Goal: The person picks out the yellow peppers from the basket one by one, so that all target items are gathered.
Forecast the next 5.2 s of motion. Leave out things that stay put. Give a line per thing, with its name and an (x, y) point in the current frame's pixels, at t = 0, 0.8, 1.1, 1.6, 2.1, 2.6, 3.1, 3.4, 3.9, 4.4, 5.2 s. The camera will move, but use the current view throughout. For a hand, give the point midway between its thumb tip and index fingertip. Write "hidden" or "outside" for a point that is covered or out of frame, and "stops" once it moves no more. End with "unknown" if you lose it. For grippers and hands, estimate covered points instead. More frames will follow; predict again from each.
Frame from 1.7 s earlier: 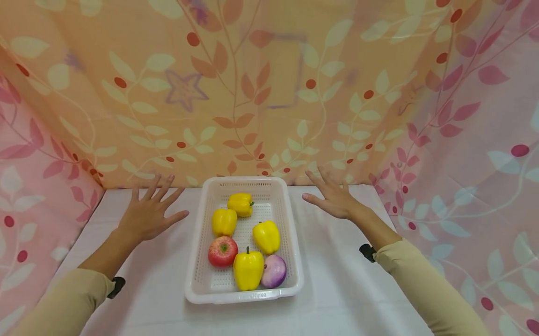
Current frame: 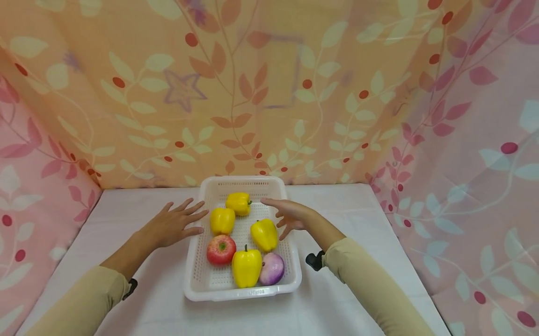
yellow bell pepper: (264, 235) (264, 235) (262, 236) (257, 236) (257, 233) (259, 217) (268, 205) (281, 195) (313, 188) (335, 190) (348, 207)
right hand: (265, 202) (259, 213) (256, 222) (255, 227) (254, 221) (256, 204) (262, 190) (277, 182) (314, 175) (339, 179) (352, 195)

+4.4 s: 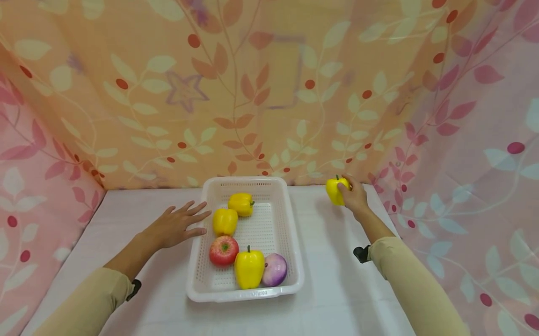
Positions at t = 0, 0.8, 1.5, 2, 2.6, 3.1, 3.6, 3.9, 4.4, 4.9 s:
yellow bell pepper: (338, 190) (351, 207) (354, 211) stops
right hand: (342, 179) (355, 196) (362, 202) (366, 204) (367, 197) (342, 184) (306, 188) (288, 194) (268, 212) (257, 227)

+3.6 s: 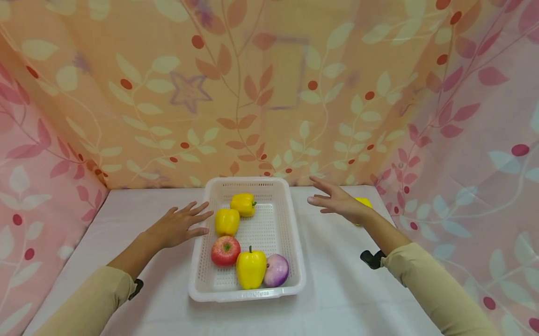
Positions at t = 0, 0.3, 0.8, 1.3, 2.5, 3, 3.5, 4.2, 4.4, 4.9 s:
yellow bell pepper: (251, 269) (251, 269) (251, 269) (251, 269) (251, 269) (250, 269) (253, 260) (287, 207) (300, 195) (320, 197)
right hand: (309, 189) (290, 194) (271, 212) (259, 227) (242, 249) (243, 256) (248, 245) (288, 194) (303, 184) (326, 188)

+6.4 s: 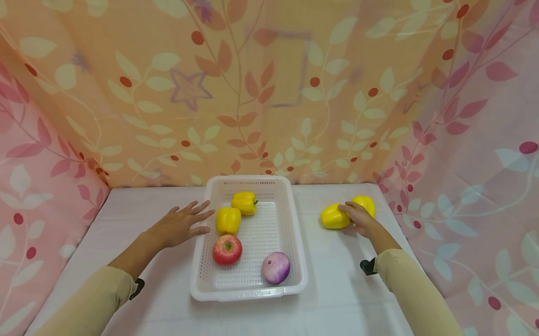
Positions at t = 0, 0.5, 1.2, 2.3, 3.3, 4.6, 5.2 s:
yellow bell pepper: (228, 220) (228, 220) (228, 220) (228, 220) (227, 221) (254, 213) (293, 208)
right hand: (344, 205) (346, 192) (280, 173) (231, 206) (225, 213) (251, 205) (294, 200)

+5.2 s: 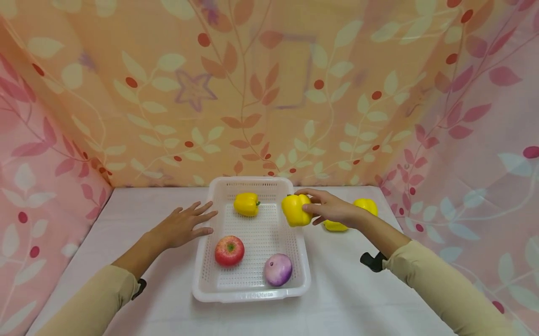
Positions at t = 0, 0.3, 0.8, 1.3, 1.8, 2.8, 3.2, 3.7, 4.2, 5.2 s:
yellow bell pepper: (296, 210) (323, 214) (358, 223) (371, 229) (372, 236) stops
right hand: (297, 202) (324, 207) (360, 217) (374, 224) (375, 231) (381, 219) (373, 198) (334, 180) (284, 184) (259, 194)

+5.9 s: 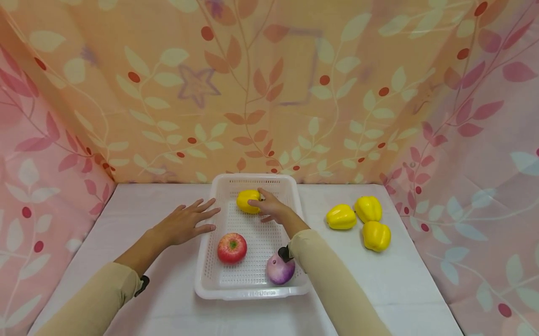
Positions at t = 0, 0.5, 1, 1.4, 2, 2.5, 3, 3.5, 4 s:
yellow bell pepper: (249, 202) (247, 202) (246, 202) (247, 203) (250, 193) (268, 194) (300, 201) (325, 217) (335, 237)
right hand: (252, 195) (250, 196) (249, 197) (249, 198) (253, 189) (272, 190) (306, 197) (331, 215) (340, 233)

